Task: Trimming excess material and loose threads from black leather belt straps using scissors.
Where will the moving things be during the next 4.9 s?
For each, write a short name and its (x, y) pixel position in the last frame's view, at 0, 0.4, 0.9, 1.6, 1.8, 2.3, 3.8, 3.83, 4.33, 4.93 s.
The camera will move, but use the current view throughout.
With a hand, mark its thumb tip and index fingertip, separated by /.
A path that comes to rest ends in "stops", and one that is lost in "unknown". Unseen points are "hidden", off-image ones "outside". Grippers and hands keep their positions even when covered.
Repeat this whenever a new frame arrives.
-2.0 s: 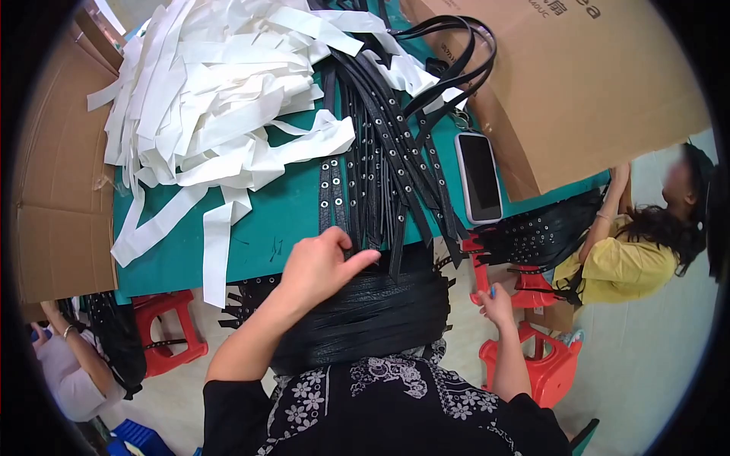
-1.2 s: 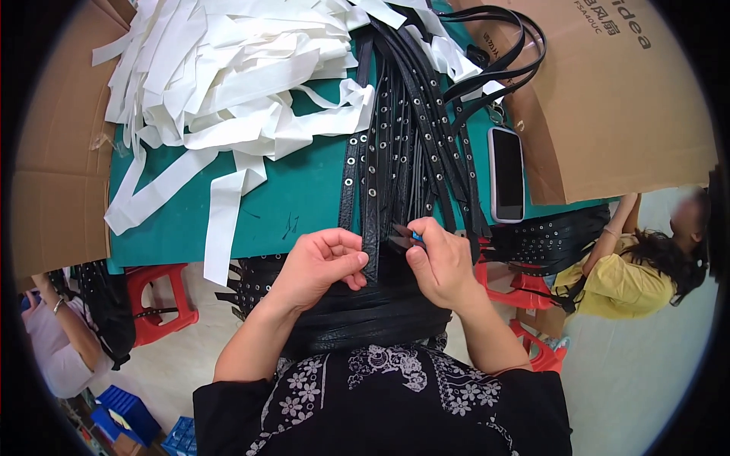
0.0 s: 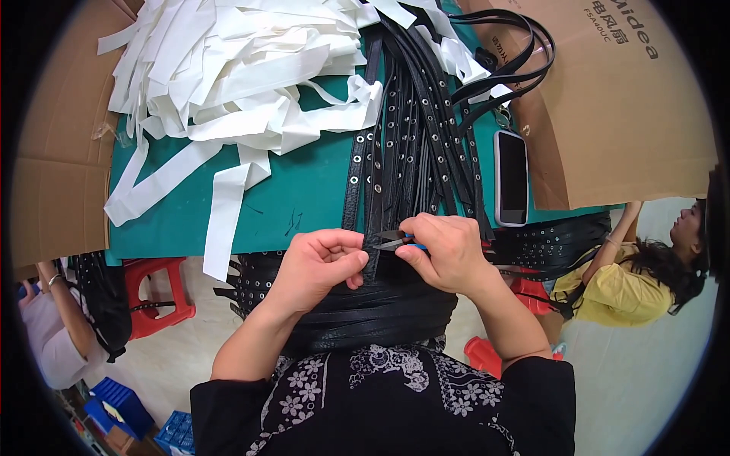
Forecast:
blue-handled thread snips: (401, 239) (396, 239) (417, 210) (397, 197) (405, 209) (393, 238) (397, 225) (402, 226) (413, 237) (416, 240)
black leather strap with eyelets: (376, 171) (379, 172) (379, 172) (364, 166) (369, 164) (387, 167) (384, 159) (386, 161) (392, 185) (383, 184)
left hand: (361, 258)/(367, 245) (357, 259)/(363, 248) (351, 255)/(361, 250) (360, 272)/(364, 246) (362, 272)/(365, 246) (354, 265)/(365, 251) (379, 279)/(381, 239) (382, 282)/(382, 237) (412, 302)/(398, 283) (398, 292)/(388, 278)
right hand: (396, 251)/(410, 234) (395, 250)/(407, 232) (408, 217)/(419, 205) (354, 221)/(381, 207) (392, 221)/(404, 205) (388, 253)/(400, 227) (386, 236)/(396, 221) (388, 235)/(397, 223) (425, 240)/(398, 242) (404, 247)/(396, 247)

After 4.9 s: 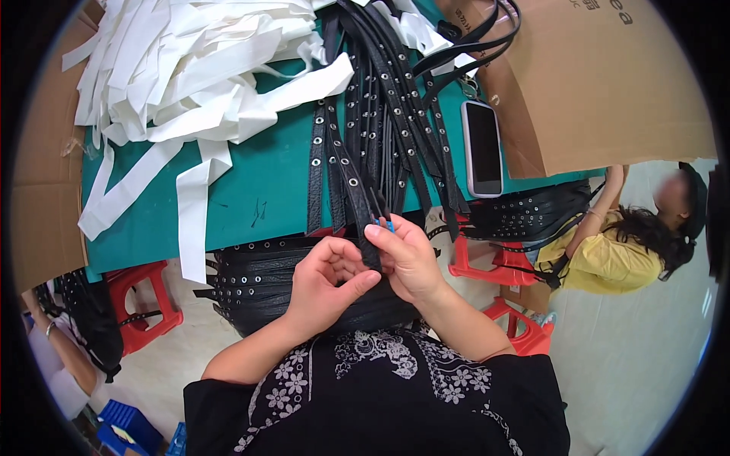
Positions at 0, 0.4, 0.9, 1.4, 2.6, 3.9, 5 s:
blue-handled thread snips: (384, 218) (387, 223) (356, 231) (356, 239) (367, 247) (397, 198) (386, 218)
black leather strap with eyelets: (344, 163) (334, 164) (323, 160) (311, 167) (325, 166) (314, 160) (345, 158)
left hand: (371, 275)/(359, 261) (357, 274)/(358, 259) (349, 264)/(353, 256) (345, 260)/(339, 265) (325, 253)/(329, 274) (322, 248)/(326, 274) (325, 193)/(341, 187)
right hand: (373, 226)/(364, 228) (373, 233)/(371, 217) (350, 243)/(344, 226) (353, 248)/(341, 230) (372, 260)/(368, 234) (372, 205)/(377, 204) (367, 229)/(370, 222)

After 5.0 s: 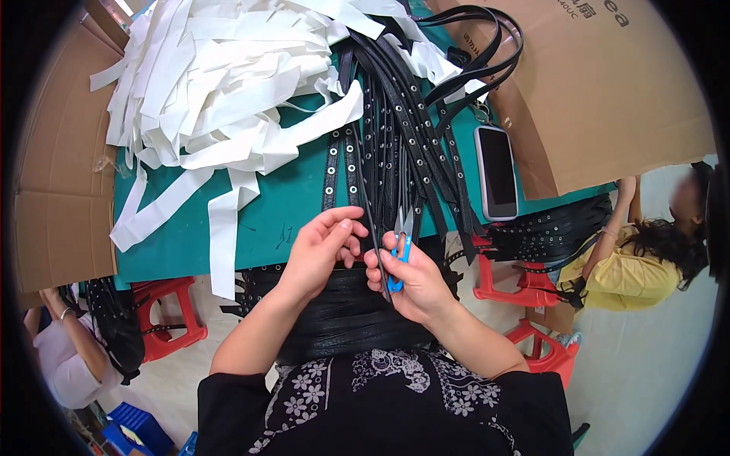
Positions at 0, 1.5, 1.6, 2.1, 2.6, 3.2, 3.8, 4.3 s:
blue-handled thread snips: (401, 243) (495, 299) (484, 298) (477, 237) (449, 202) (408, 222) (414, 245) (387, 261)
black leather strap with eyelets: (363, 188) (464, 311) (461, 307) hidden hidden hidden hidden hidden
black leather strap with eyelets: (413, 148) (413, 148) (413, 148) (413, 148) (401, 145) (360, 155) (340, 158) (344, 160)
left hand: (346, 220)/(360, 214) (364, 272)/(362, 266) (390, 269)/(385, 267) (400, 228)/(389, 232) (386, 238)/(387, 242) (341, 218)/(356, 216) (348, 225)/(370, 224) (349, 230)/(371, 229)
right hand: (384, 253)/(387, 247) (481, 296)/(486, 297) (475, 296)/(479, 299) (466, 238)/(480, 237) (422, 222)/(440, 208) (376, 238)/(397, 229) (401, 250)/(404, 246) (385, 270)/(393, 256)

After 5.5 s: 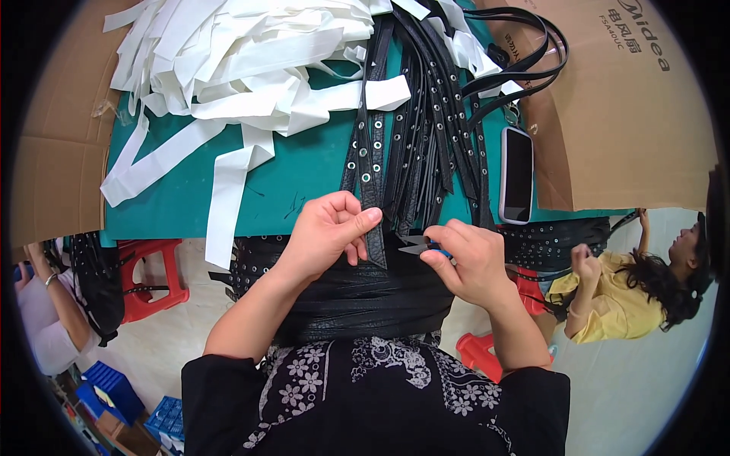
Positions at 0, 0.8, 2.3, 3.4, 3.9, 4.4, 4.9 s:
blue-handled thread snips: (425, 244) (410, 250) (399, 231) (400, 231) (396, 228) (433, 190) (406, 169)
black leather strap with eyelets: (364, 142) (364, 143) (383, 140) (383, 142) (384, 144) (370, 139) (372, 121)
left hand: (377, 211)/(361, 225) (376, 206)/(365, 221) (371, 208)/(365, 229) (367, 207)/(364, 227) (363, 210)/(359, 225) (365, 215)/(358, 233) (351, 201)/(370, 227)
right hand: (424, 255)/(433, 237) (406, 259)/(419, 244) (398, 238)/(408, 220) (402, 234)/(414, 220) (398, 237)/(409, 221) (409, 189)/(417, 192) (369, 190)/(390, 175)

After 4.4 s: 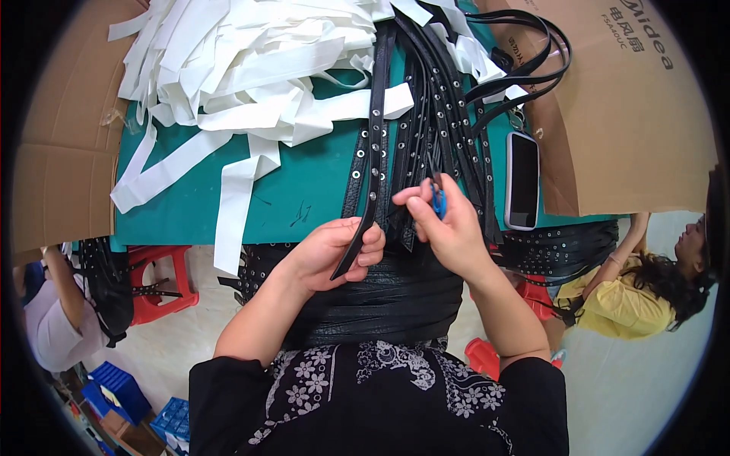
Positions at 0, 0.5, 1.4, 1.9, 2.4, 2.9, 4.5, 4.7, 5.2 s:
blue-handled thread snips: (438, 198) (411, 178) (450, 124) (494, 205) (509, 218) (530, 242) (404, 220) stops
black leather strap with eyelets: (375, 148) (378, 129) (366, 217) (406, 237) (403, 254) hidden hidden hidden hidden
left hand: (370, 224)/(363, 241) (357, 209)/(376, 235) (226, 376)/(219, 368) (380, 268)/(397, 276) (379, 285)/(391, 264) (473, 353)/(483, 338) (364, 230)/(366, 230) stops
right hand: (414, 198)/(422, 200) (374, 199)/(395, 184) (426, 118)/(438, 118) (457, 198)/(476, 203) (498, 211)/(506, 209) (515, 237)/(521, 235) (403, 226)/(415, 212) stops

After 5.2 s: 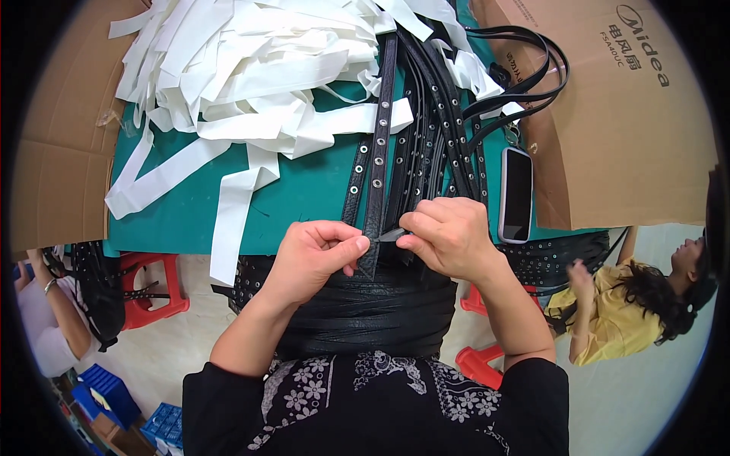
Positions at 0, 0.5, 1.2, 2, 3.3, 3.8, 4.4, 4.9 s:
blue-handled thread snips: (400, 235) (421, 215) (397, 256) (405, 254) (418, 274) (413, 282) (402, 274) (430, 253)
black leather strap with eyelets: (381, 141) (380, 146) (381, 146) (382, 147) (382, 156) (371, 161) (376, 163) (381, 153)
left hand: (365, 241)/(367, 246) (357, 232)/(360, 238) (361, 230)/(361, 244) (366, 235)/(369, 243) (378, 229)/(385, 239) (381, 228)/(379, 240) (385, 228)/(382, 240) (376, 227)/(380, 242)
right hand: (399, 242)/(412, 226) (418, 223)/(428, 210) (397, 266)/(412, 246) (404, 262)/(420, 245) (379, 290)/(409, 277) (414, 291)/(426, 279) (404, 284)/(419, 273) (395, 272)/(416, 253)

